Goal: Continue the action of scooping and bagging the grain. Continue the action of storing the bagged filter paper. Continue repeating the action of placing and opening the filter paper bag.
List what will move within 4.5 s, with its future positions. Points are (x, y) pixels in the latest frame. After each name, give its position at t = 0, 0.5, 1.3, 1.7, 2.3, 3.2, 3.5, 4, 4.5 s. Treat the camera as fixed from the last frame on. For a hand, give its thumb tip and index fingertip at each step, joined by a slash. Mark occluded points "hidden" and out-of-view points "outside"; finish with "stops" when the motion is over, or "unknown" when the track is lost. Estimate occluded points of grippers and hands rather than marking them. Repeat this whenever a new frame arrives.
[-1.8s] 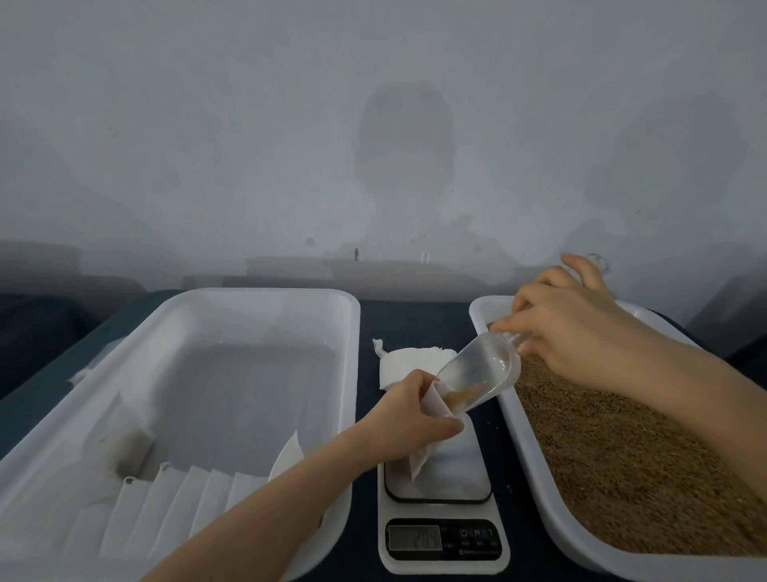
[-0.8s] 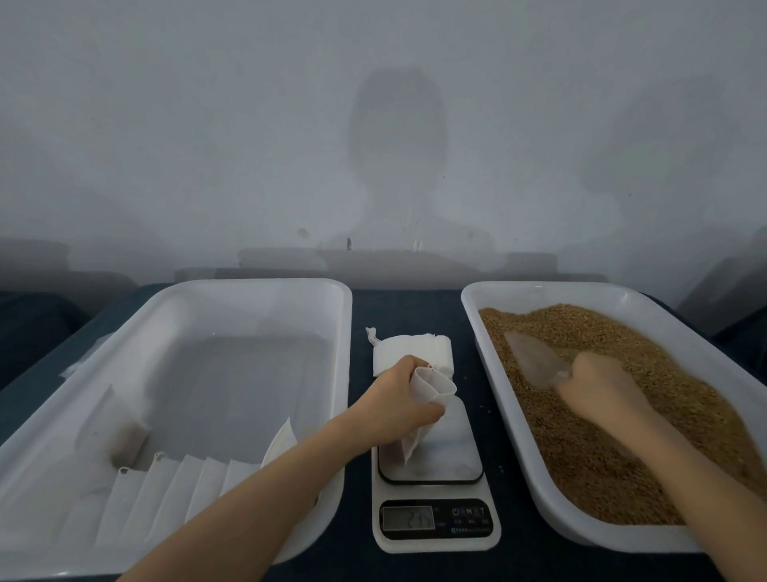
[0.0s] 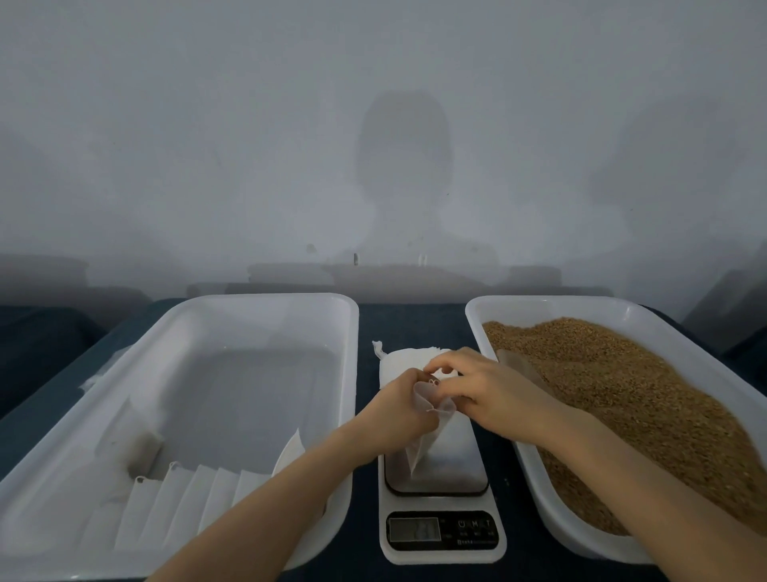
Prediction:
white filter paper bag: (428, 425) (437, 423) (438, 421) (440, 421) (440, 422) (437, 424) (288, 367) (165, 440) (155, 440)
left hand: (439, 414)/(436, 378) (437, 417)/(430, 405) (414, 398)/(416, 398) (413, 397)/(416, 392) (413, 396)/(416, 391) (425, 403)/(404, 416) (273, 350)/(252, 370) (141, 442)/(138, 447) (364, 335)/(371, 335)
right hand: (448, 396)/(432, 402) (442, 401)/(441, 396) (457, 399)/(456, 395) (462, 396)/(456, 386) (463, 394)/(457, 386) (458, 394)/(450, 390) (465, 384)/(456, 374) (465, 388)/(454, 378) (454, 403)/(442, 404)

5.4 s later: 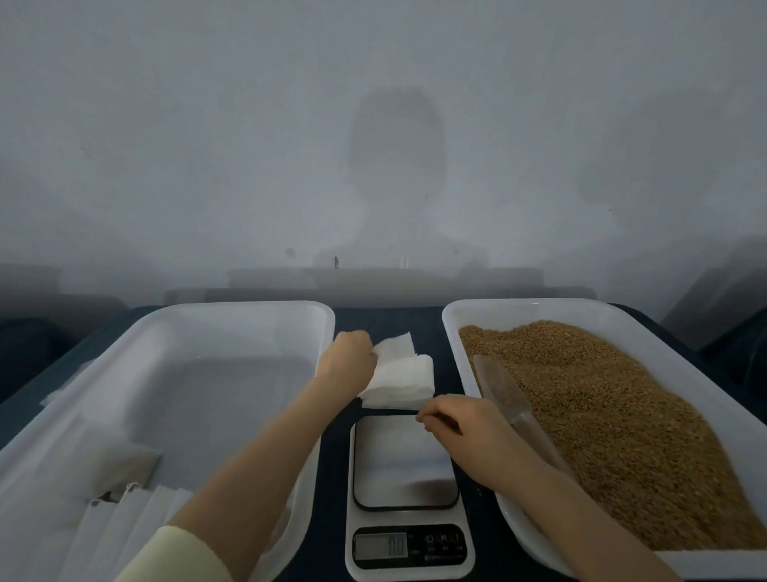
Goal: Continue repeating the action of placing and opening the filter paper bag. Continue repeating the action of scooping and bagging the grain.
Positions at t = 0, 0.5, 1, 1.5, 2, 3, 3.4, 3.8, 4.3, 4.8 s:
white filter paper bag: (391, 359) (387, 393) (395, 402) (400, 405) (397, 403) (408, 427) (402, 420) (404, 422) (406, 426) (399, 431)
left hand: (364, 348)/(361, 359) (381, 395)/(386, 395) (397, 391)/(400, 405) (399, 419)/(391, 426) (379, 381)/(386, 376) (434, 449)/(423, 378) (427, 444)/(411, 375) (420, 447)/(414, 380) (428, 438)/(418, 388) (421, 436)/(410, 386)
right hand: (422, 414)/(412, 415) (408, 419)/(409, 389) (410, 418)/(420, 421) (403, 420)/(416, 426) (440, 402)/(419, 410) (411, 424)/(409, 416) (419, 418)/(412, 421) (413, 416)/(412, 427) (403, 419)/(404, 421) (512, 402)/(529, 409)

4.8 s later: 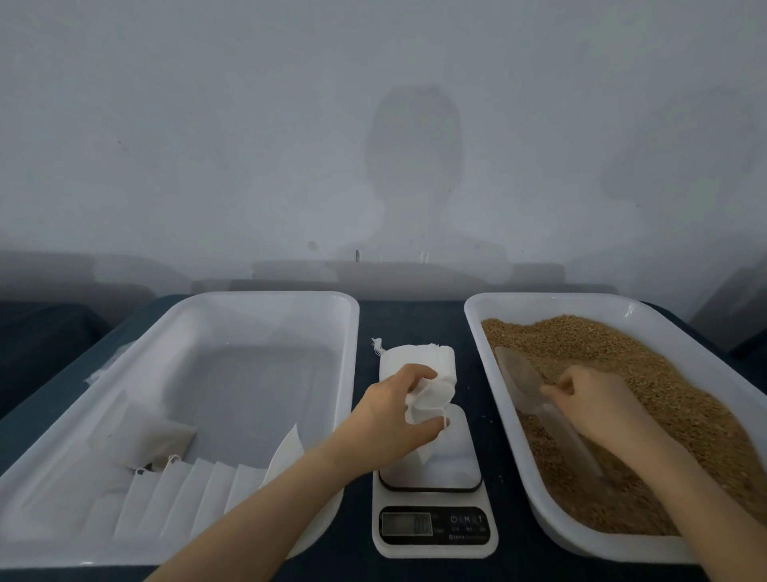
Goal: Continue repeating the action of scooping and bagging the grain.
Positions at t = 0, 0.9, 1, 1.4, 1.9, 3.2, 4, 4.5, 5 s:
clear plastic scoop: (527, 386) (516, 345) (516, 345) (517, 349) (527, 357) (483, 393) (474, 379) (469, 375) (553, 350)
right hand: (537, 392)/(554, 400) (534, 350)/(542, 357) (530, 350)/(542, 362) (539, 369)/(545, 371) (583, 385)/(567, 354) (534, 370)/(508, 353) (514, 326)/(489, 335) (518, 329)/(493, 332) (607, 349)/(583, 331)

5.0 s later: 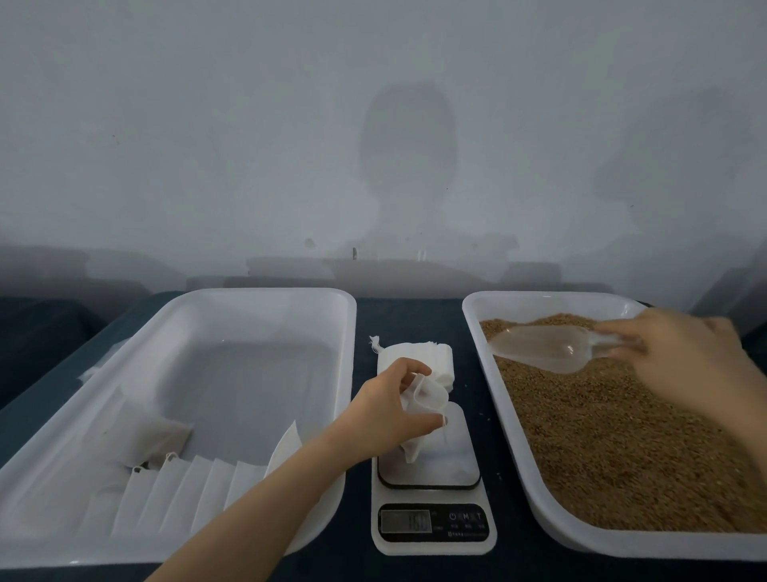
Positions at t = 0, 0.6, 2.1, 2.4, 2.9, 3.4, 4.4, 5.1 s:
clear plastic scoop: (551, 348) (534, 365) (521, 347) (493, 377) (479, 377) (473, 376) (460, 362) (489, 358)
white filter paper bag: (422, 409) (423, 410) (423, 410) (422, 410) (419, 414) (416, 420) (426, 417) (430, 425)
left hand: (446, 414)/(431, 367) (448, 415)/(431, 367) (447, 414)/(432, 369) (446, 414)/(432, 369) (445, 423)/(432, 371) (443, 414)/(430, 369) (450, 413)/(430, 368) (424, 388)/(426, 391)
right hand: (604, 347)/(581, 329) (566, 371)/(549, 364) (573, 374)/(559, 342) (554, 380)/(530, 349) (531, 358)/(507, 335) (518, 339)/(491, 324) (496, 308)/(482, 323) (544, 339)/(516, 318)

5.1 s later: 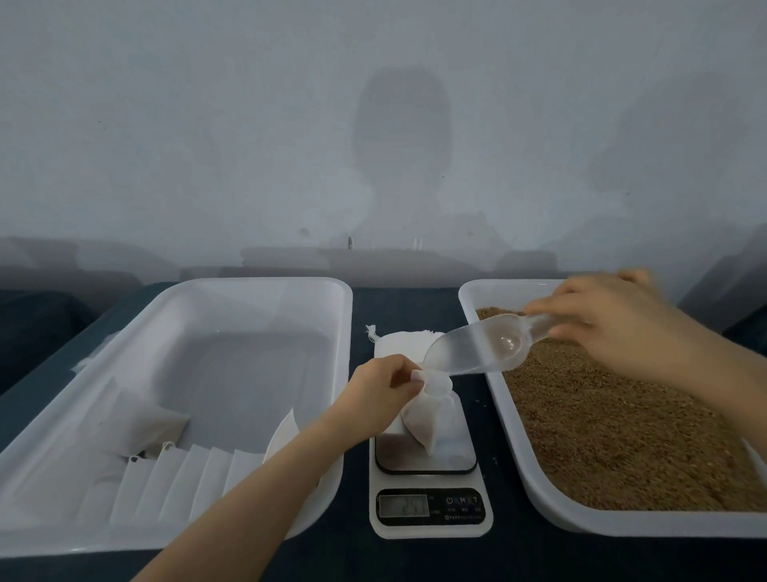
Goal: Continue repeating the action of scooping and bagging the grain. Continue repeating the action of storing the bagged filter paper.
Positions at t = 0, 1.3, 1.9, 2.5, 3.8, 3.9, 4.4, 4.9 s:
clear plastic scoop: (485, 344) (531, 362) (531, 362) (531, 362) (531, 362) (531, 362) (531, 362) (520, 354)
white filter paper bag: (427, 412) (426, 392) stops
left hand: (420, 375)/(423, 378) (401, 361)/(402, 369) (398, 373)/(405, 366) (391, 369)/(404, 364) (403, 375)/(405, 374) stops
right hand: (540, 325)/(512, 304) (443, 366)/(441, 366) (450, 367)/(444, 361) (454, 366)/(445, 360) (455, 372)/(444, 366) (455, 371)/(445, 366) (455, 370)/(444, 363) (530, 360)/(549, 367)

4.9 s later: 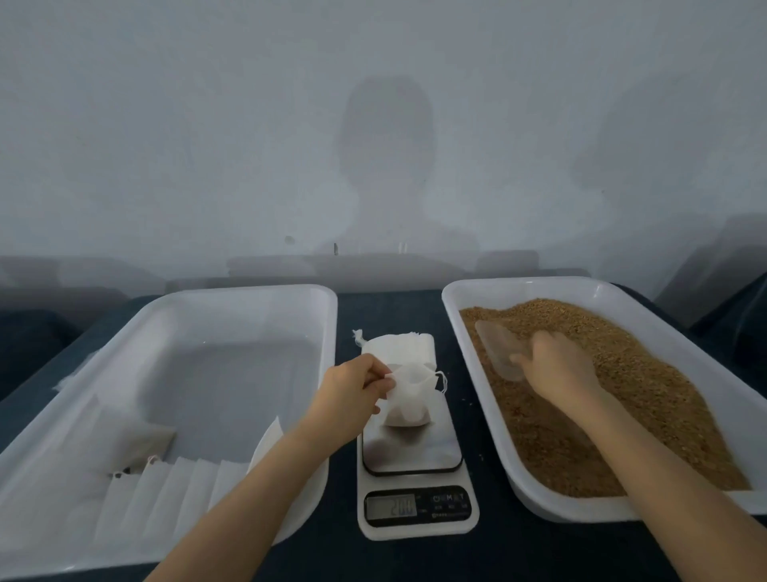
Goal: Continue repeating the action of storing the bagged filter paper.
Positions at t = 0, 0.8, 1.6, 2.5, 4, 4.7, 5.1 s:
clear plastic scoop: (502, 350) (493, 336) (533, 348) (476, 353) (467, 353) (523, 351) (498, 343)
right hand: (512, 356)/(531, 362) (519, 344)/(521, 344) (555, 362)/(559, 367) (513, 345)/(495, 326) (501, 338)/(484, 317) (542, 367)/(557, 382) (476, 354)/(470, 325)

